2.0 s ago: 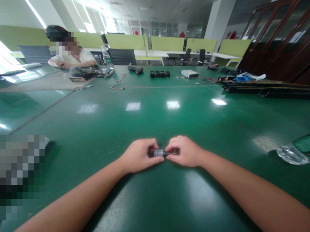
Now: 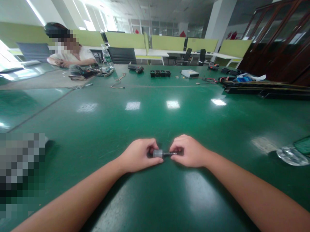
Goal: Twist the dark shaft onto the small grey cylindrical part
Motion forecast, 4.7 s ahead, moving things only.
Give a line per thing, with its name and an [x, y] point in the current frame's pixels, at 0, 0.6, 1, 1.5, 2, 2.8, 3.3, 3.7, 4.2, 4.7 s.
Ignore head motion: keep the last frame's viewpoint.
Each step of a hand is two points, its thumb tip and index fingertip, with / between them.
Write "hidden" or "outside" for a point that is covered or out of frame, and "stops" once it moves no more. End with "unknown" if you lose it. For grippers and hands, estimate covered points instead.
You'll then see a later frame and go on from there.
right hand: [173, 158]/[172, 155] [175, 157]/[175, 156] [176, 157]/[177, 156] [180, 155]/[180, 154] [180, 156]/[181, 154] [173, 157]/[166, 147] [169, 158]/[165, 151] [168, 158]/[165, 153] stops

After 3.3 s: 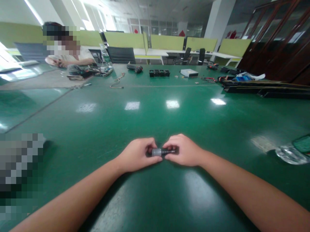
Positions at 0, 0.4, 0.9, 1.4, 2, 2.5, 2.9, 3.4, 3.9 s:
right hand: [167, 158]/[164, 151] [166, 158]/[163, 153] [167, 157]/[165, 155] [166, 157]/[164, 154] [166, 157]/[164, 156] [168, 157]/[165, 156] [166, 157]/[166, 155] [170, 156]/[169, 154] [173, 156]/[172, 153]

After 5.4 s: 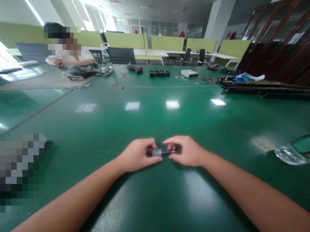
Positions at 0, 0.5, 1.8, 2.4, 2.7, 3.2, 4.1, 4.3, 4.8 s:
right hand: [170, 157]/[163, 147] [169, 157]/[165, 151] [167, 156]/[164, 149] [167, 157]/[164, 151] [166, 158]/[163, 152] [164, 155]/[162, 152] [165, 154]/[164, 153] [166, 155]/[164, 153] [169, 155]/[168, 153]

